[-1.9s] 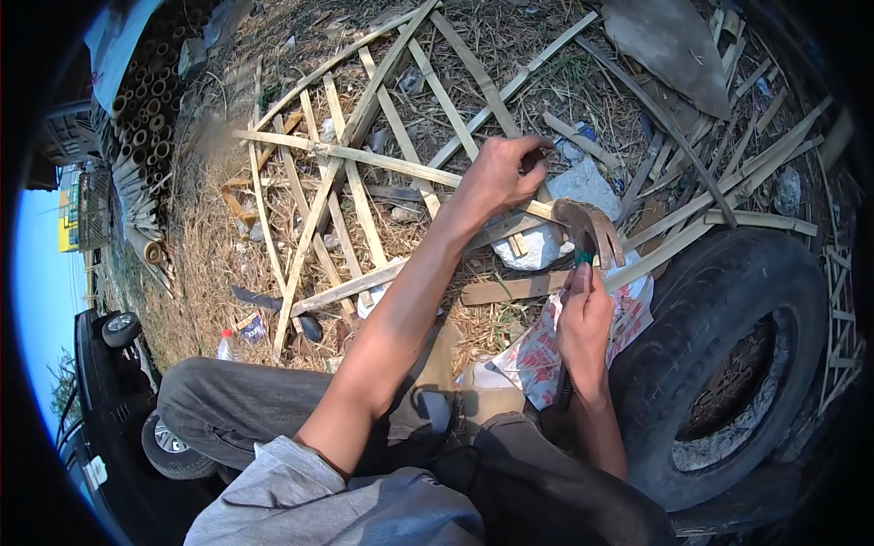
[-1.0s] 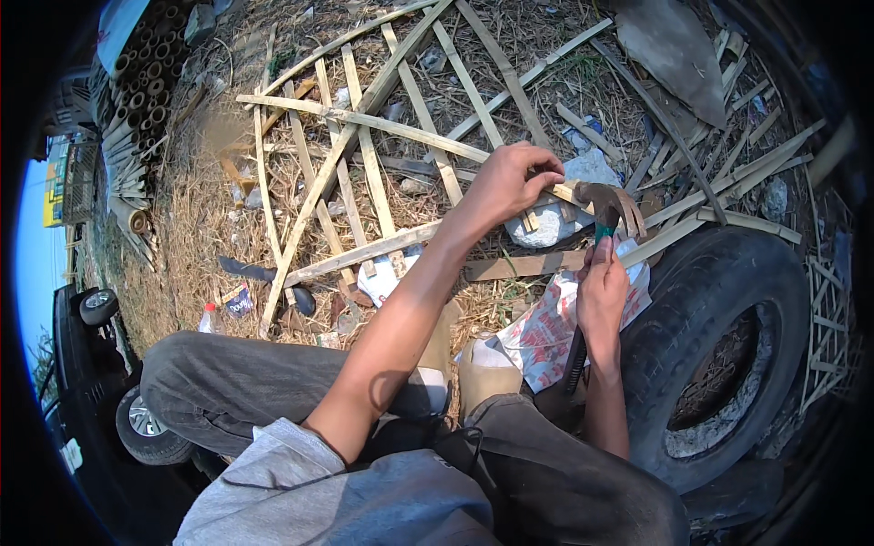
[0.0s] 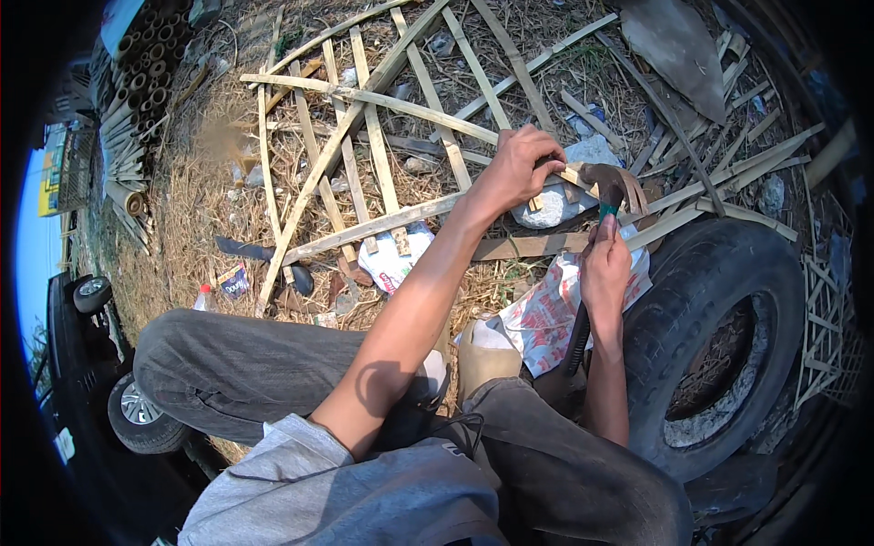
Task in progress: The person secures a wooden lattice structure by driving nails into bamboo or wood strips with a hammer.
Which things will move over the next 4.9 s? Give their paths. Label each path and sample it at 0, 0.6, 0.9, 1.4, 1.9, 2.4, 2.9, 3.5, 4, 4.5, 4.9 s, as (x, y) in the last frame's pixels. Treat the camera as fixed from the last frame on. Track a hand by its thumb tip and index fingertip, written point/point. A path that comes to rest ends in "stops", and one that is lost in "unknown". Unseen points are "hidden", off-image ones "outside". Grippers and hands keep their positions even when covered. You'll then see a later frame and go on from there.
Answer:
claw hammer with green and black handle: (608, 214) (604, 213) (607, 217) (608, 211) (596, 212) (606, 210) (591, 208) (577, 208) (571, 213) (572, 205) (576, 197)
right hand: (606, 222)/(589, 242) (605, 220)/(588, 244) (607, 222)/(589, 246) (603, 218)/(595, 235) (591, 218)/(586, 238) (598, 216)/(592, 232) (581, 211)/(578, 229) (566, 205)/(557, 230) (568, 204)/(544, 221) (563, 205)/(544, 222) (573, 198)/(547, 222)

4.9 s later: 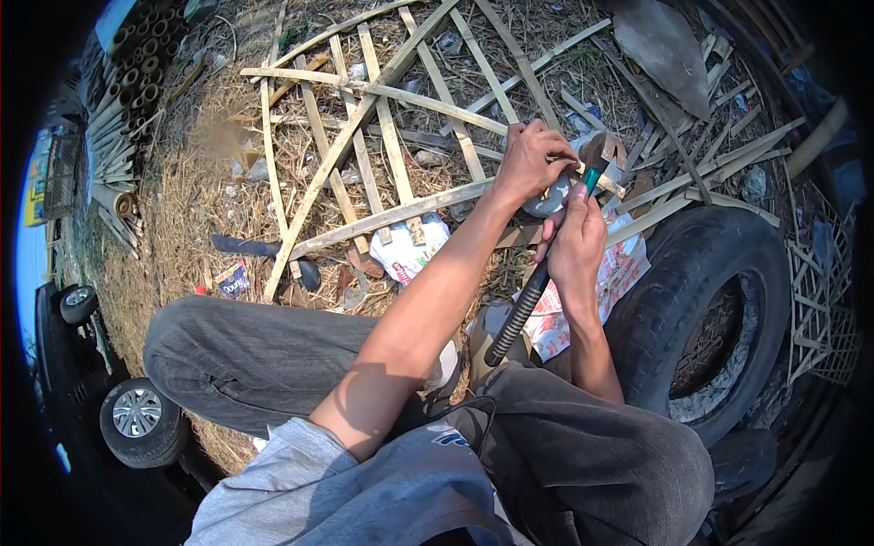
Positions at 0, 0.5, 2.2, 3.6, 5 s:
claw hammer with green and black handle: (586, 184) (583, 187) (604, 194) (616, 198) (618, 215)
left hand: (570, 165)/(572, 158) (569, 162)/(570, 157) (575, 167)/(573, 160) (583, 169)/(581, 158) (584, 176)/(586, 158)
right hand: (584, 185)/(559, 208) (576, 189)/(556, 209) (602, 198)/(582, 225) (616, 203)/(597, 231) (623, 218)/(598, 239)

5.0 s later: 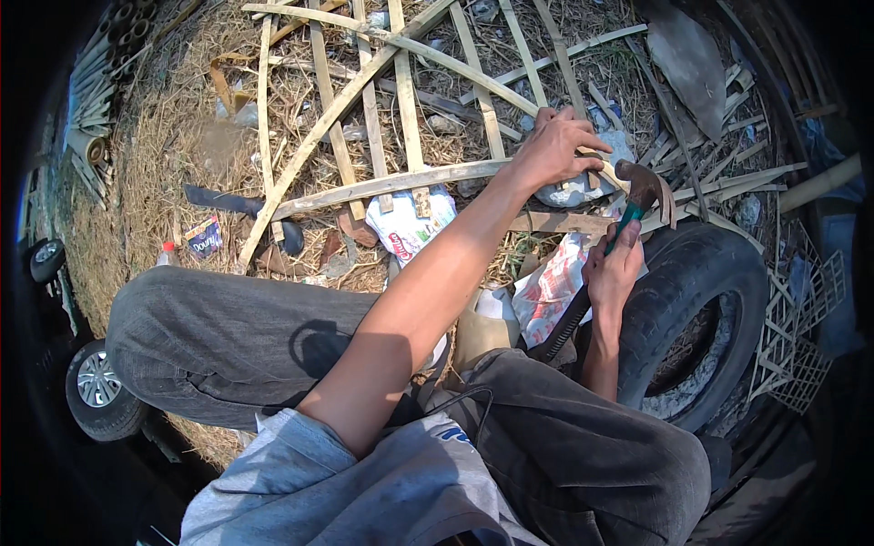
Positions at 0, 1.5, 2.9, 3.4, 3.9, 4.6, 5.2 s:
claw hammer with green and black handle: (630, 218) (632, 200) (624, 197) (626, 195) (649, 214) (655, 208) (644, 207)
long pale bamboo strip: (448, 61) (461, 66) (465, 66) (458, 68) (467, 69) (466, 67) (458, 69)
left hand: (600, 172)/(604, 155) (593, 159)/(596, 152) (594, 156)/(595, 150) (592, 160)/(591, 152) (597, 161)/(597, 154) (588, 150)/(594, 132) (577, 153)/(565, 138)
right hand: (635, 223)/(605, 237) (634, 201)/(608, 224) (625, 199)/(601, 228) (629, 200)/(602, 231) (659, 215)/(620, 234) (659, 208)/(627, 228) (654, 209)/(620, 236)

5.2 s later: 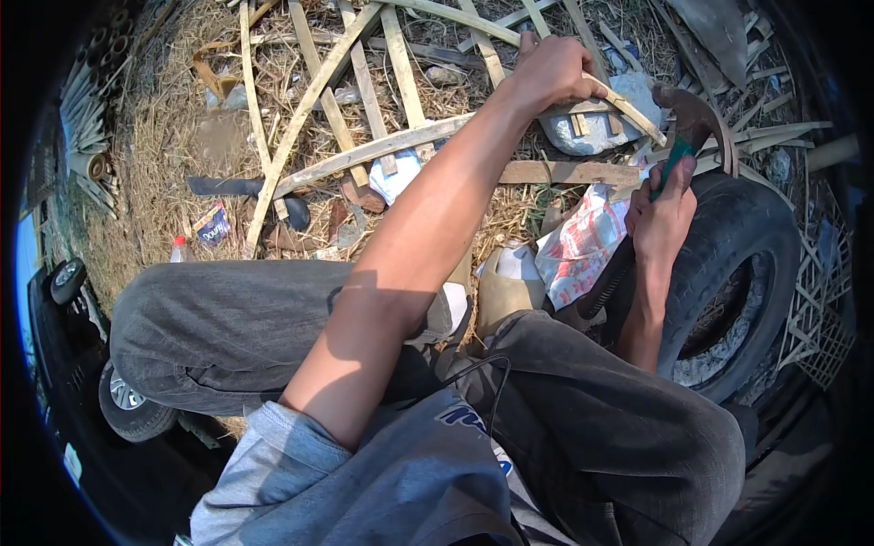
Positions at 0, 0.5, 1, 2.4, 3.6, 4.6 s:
claw hammer with green and black handle: (677, 156) (673, 157) (668, 157) (658, 147) (669, 160) (653, 104)
long pale bamboo strip: (457, 16) (467, 18) (474, 18) (475, 20) (486, 22) (477, 23)
left hand: (600, 98)/(584, 82) (624, 117)/(600, 85) (623, 107)/(600, 78) (621, 103)/(596, 74) (612, 91)/(601, 79) (602, 96)/(599, 85)
right hand: (689, 158)/(653, 189) (686, 161)/(649, 187) (678, 154)/(645, 179) (664, 146)/(638, 175) (673, 155)/(638, 182) (636, 104)/(636, 101)

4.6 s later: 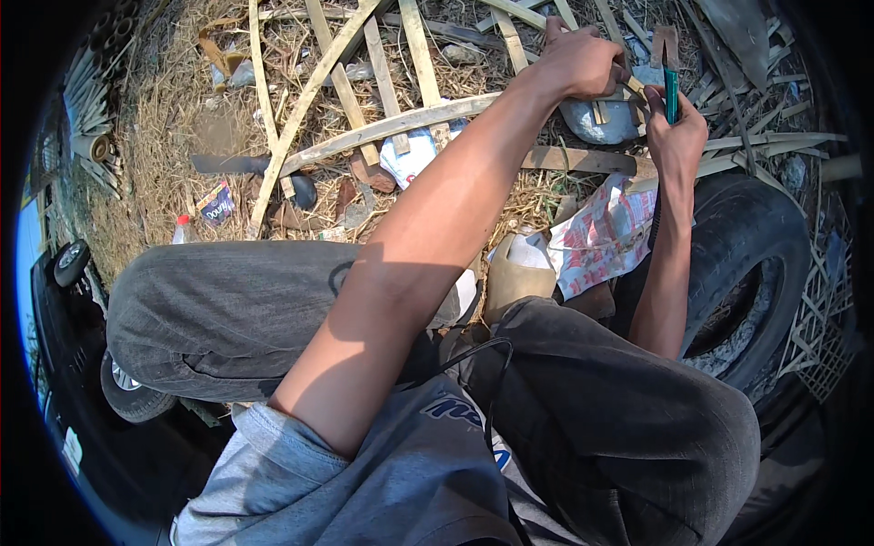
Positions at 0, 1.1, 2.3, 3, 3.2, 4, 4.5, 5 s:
claw hammer with green and black handle: (671, 96) (634, 170) (664, 208) (693, 197) (683, 171) (700, 158) (671, 167) (715, 179)
left hand: (619, 84)/(615, 72) (613, 87)/(602, 79) (610, 87)/(600, 79) (619, 87)/(611, 80) (616, 86)/(608, 79) (621, 87)/(609, 77) (624, 51)/(605, 63) (631, 50)/(612, 67)
right hand: (653, 94)/(653, 91) (622, 166)/(629, 180) (682, 210)/(639, 218) (678, 210)/(711, 189) (670, 194)/(703, 173) (677, 170)/(708, 177) (682, 163)/(637, 191) (731, 182)/(681, 190)

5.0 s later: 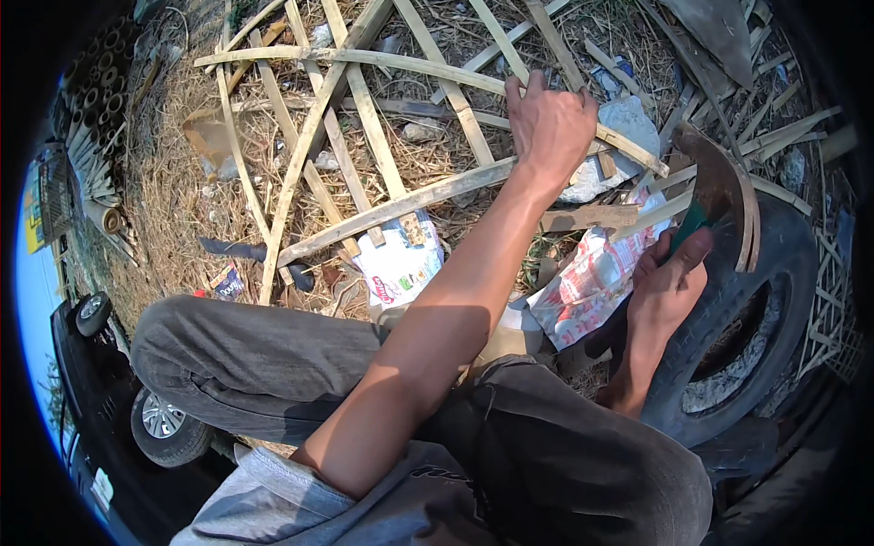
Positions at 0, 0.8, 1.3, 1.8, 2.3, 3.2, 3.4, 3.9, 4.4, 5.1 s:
claw hammer with green and black handle: (690, 229) (648, 228) (639, 232) (657, 247) (662, 268) (661, 235) (686, 253) (647, 237) (639, 233) (614, 225)
long pale bamboo strip: (434, 68) (439, 80) (432, 82) (433, 79) (426, 78) (433, 77) (425, 78) (452, 88) (424, 89) (440, 93)
left hand: (590, 93)/(574, 114) (588, 121)/(576, 126) (585, 128)/(575, 118) (586, 121)/(578, 112) (585, 121)/(578, 111) (585, 120)/(575, 109) (573, 118)/(564, 108) (580, 120)/(574, 113) (561, 116)/(555, 112) (561, 117)/(558, 114)
right hand: (707, 232)/(654, 247) (664, 225)/(625, 254) (655, 232)/(611, 259) (662, 237)/(626, 252) (645, 243)/(617, 258) (675, 223)/(635, 252) (709, 254)/(655, 261) (647, 233)/(620, 253) (618, 244)/(606, 247) (611, 243)/(599, 251)

